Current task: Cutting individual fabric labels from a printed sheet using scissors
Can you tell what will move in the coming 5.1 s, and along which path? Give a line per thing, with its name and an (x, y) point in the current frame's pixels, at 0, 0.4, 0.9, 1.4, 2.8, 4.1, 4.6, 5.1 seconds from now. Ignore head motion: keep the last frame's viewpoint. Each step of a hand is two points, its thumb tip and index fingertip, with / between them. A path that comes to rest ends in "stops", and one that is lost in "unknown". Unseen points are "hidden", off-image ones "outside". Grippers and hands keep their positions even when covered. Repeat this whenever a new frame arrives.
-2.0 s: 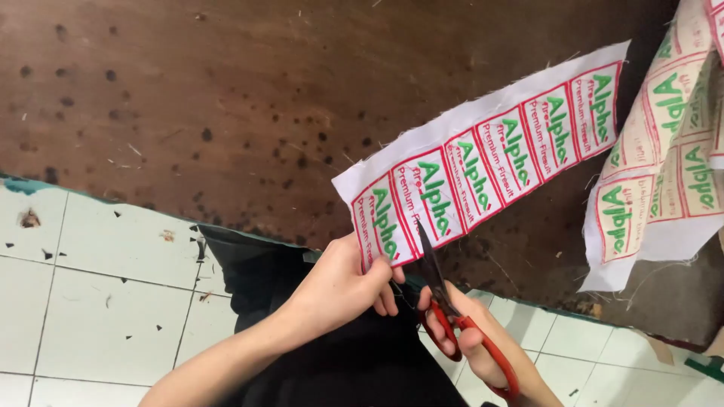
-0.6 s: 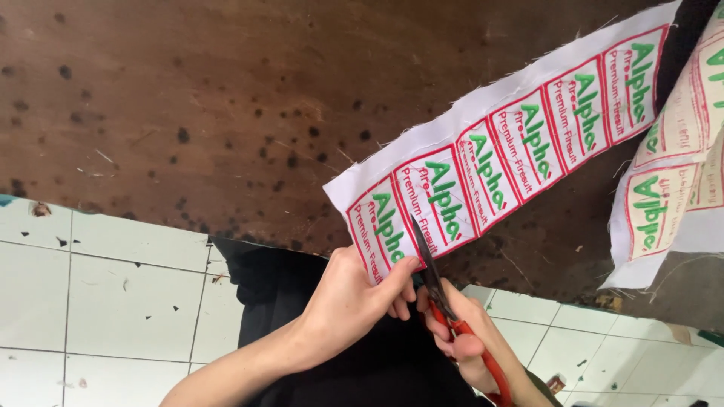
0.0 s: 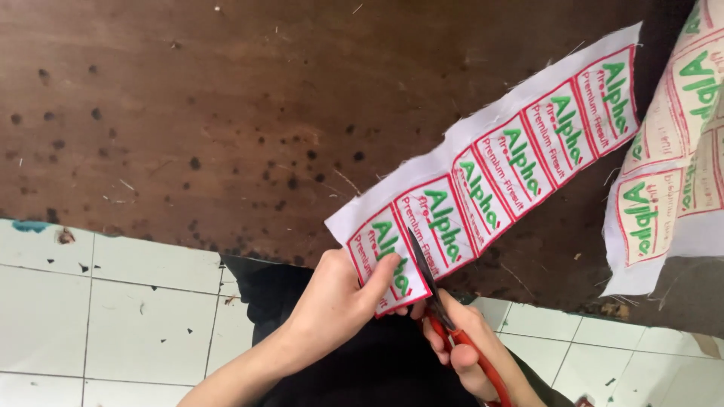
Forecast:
red-handled scissors: (441, 313) (437, 308) (436, 304) (434, 304) (436, 306) (431, 290) (430, 294) (425, 295)
strip of Alpha fabric labels: (496, 170) (498, 170) (497, 172) (496, 179) (486, 189) (486, 210) (481, 209) (475, 219)
left hand: (397, 255)/(400, 299) (394, 248)/(402, 258) (394, 251)/(403, 248) (386, 237)/(391, 210) (390, 242)/(400, 223) (382, 232)/(392, 227) (385, 232)/(394, 234) (386, 239)/(400, 221)
right hand: (476, 353)/(413, 326) (472, 350)/(415, 325) (465, 342)/(411, 321) (457, 344)/(399, 304) (480, 353)/(419, 332) (465, 327)/(431, 321) (466, 337)/(380, 285) (461, 341)/(368, 271)

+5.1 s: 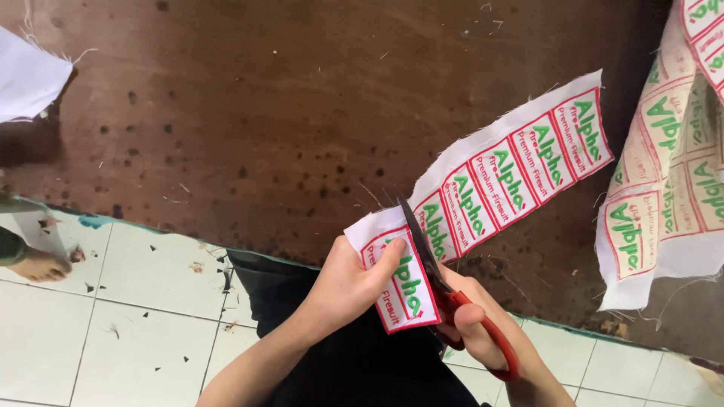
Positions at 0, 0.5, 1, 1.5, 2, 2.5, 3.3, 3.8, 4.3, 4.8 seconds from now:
red-handled scissors: (439, 285) (437, 271) (436, 271) (442, 261) (453, 242) (472, 247) (507, 148) (502, 145) (507, 147) (520, 196)
strip of Alpha fabric labels: (484, 198) (484, 195) (487, 193) (532, 162) stops
single Alpha fabric label: hidden hidden hidden (382, 258) (368, 248) (392, 265) (433, 170) (430, 166) (433, 170) (422, 181)
left hand: (403, 240)/(415, 226) (397, 241)/(401, 245) (395, 238)/(402, 250) (386, 236)/(411, 248) (375, 231)/(408, 234) (405, 250)/(425, 238) (443, 169)/(431, 171) (436, 161)/(431, 163) (437, 160)/(435, 163) (434, 170)/(433, 181)
right hand: (473, 310)/(385, 272) (477, 273)/(432, 307) (479, 286)/(419, 296) (490, 264)/(449, 315) (501, 233)/(404, 235) (473, 276)/(434, 238) (472, 157)/(502, 191) (478, 157)/(495, 189) (474, 164)/(489, 196) (516, 208)/(470, 194)

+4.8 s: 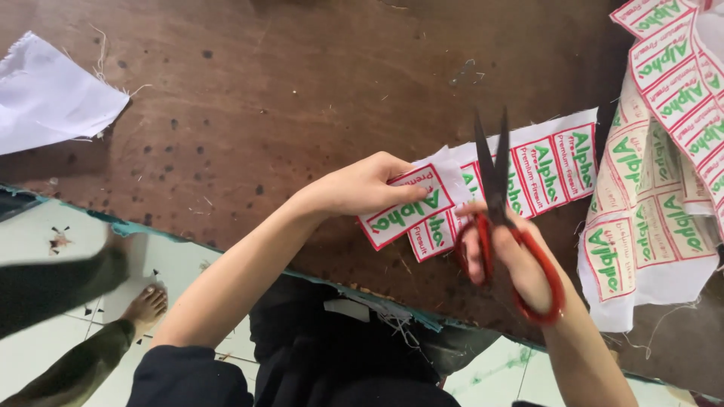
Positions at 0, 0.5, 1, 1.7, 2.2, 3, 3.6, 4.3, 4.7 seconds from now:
red-handled scissors: (498, 215) (489, 285) (483, 282) (476, 284) (471, 286) (463, 284) (461, 282) (463, 278) (461, 284)
single Alpha fabric label: (414, 202) (408, 227) (403, 226) (401, 229) (400, 234) (401, 249) (399, 253) (397, 299) (395, 310)
left hand: (424, 192)/(424, 203) (425, 218)/(408, 225) (420, 217)/(393, 218) (427, 214)/(390, 220) (427, 210)/(386, 217) (431, 229)/(389, 234) (433, 233)/(390, 242) (421, 285)/(412, 285) (420, 310)/(423, 295)
right hand: (493, 224)/(456, 215) (509, 326)/(465, 293) (494, 312)/(465, 296) (494, 319)/(459, 299) (483, 315)/(458, 304) (483, 321)/(450, 304) (480, 320)/(452, 305) (433, 290)/(434, 286) (436, 300)/(438, 288)

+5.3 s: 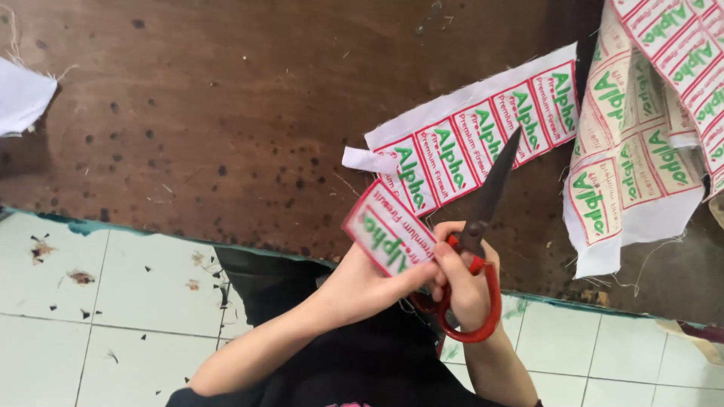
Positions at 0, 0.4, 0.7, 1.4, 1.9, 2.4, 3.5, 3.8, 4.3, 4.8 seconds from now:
red-handled scissors: (471, 240) (451, 287) (446, 287) (439, 284) (436, 283) (433, 283) (461, 264) (457, 268) (469, 257) (479, 252)
single Alpha fabric label: (391, 231) (373, 207) (388, 205) (387, 205) (381, 205) (381, 209) (386, 225) (405, 247) (413, 242) (431, 236)
left hand: (438, 266)/(438, 273) (408, 235)/(402, 244) (415, 238)/(395, 254) (405, 238)/(390, 249) (407, 236)/(388, 248) (409, 241)/(397, 252) (411, 242)/(402, 260) (402, 236)/(420, 242) (407, 264)/(413, 259) (413, 285)/(410, 279)
right hand: (440, 243)/(433, 246) (469, 330)/(423, 293) (461, 334)/(425, 298) (453, 328)/(420, 297) (449, 317)/(424, 301) (446, 318)/(419, 298) (439, 271)/(429, 256) (428, 272)/(421, 262) (442, 263)/(433, 255) (453, 257)/(445, 248)

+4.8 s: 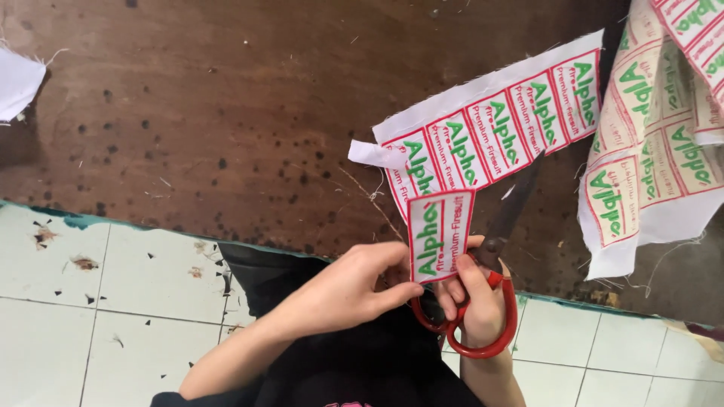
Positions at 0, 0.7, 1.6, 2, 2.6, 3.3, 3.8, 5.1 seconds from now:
red-handled scissors: (489, 252) (471, 269) (451, 304) (442, 303) (447, 301) (455, 305) (450, 292) (428, 291)
strip of Alpha fabric labels: (493, 129) (493, 129) (475, 133) (463, 131) (463, 131) (463, 131) (463, 131) (443, 156)
single Alpha fabric label: (440, 236) hidden hidden outside (304, 15) (338, 55) stops
right hand: (461, 256)/(453, 247) (457, 277)/(439, 280) (488, 322)/(422, 312) (461, 317)/(413, 313) (472, 319)/(419, 311) (487, 316)/(428, 316) (483, 302)/(427, 315) (455, 320)/(409, 311)

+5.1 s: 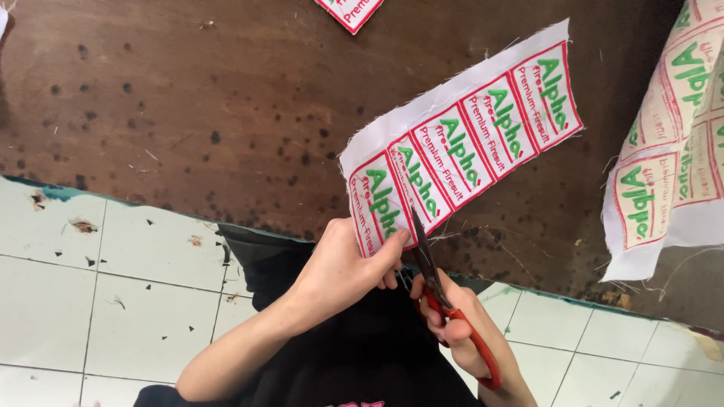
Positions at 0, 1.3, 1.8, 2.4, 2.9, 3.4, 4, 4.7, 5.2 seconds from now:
strip of Alpha fabric labels: (462, 140) (462, 146) (457, 150) (460, 162) (457, 165) (459, 162) (457, 164) (456, 166) (462, 173)
left hand: (404, 234)/(393, 265) (408, 243)/(394, 279) (398, 217)/(402, 218) (399, 225)/(397, 238) (396, 229)/(389, 247) (395, 220)/(394, 216) (392, 219)/(389, 226) (390, 214)/(399, 197) (389, 216)/(399, 210)
right hand: (464, 325)/(412, 304) (460, 327)/(408, 302) (447, 329)/(404, 299) (450, 333)/(394, 297) (451, 333)/(396, 300) (447, 324)/(405, 302) (443, 320)/(405, 301) (439, 321)/(389, 285) (429, 324)/(377, 282)

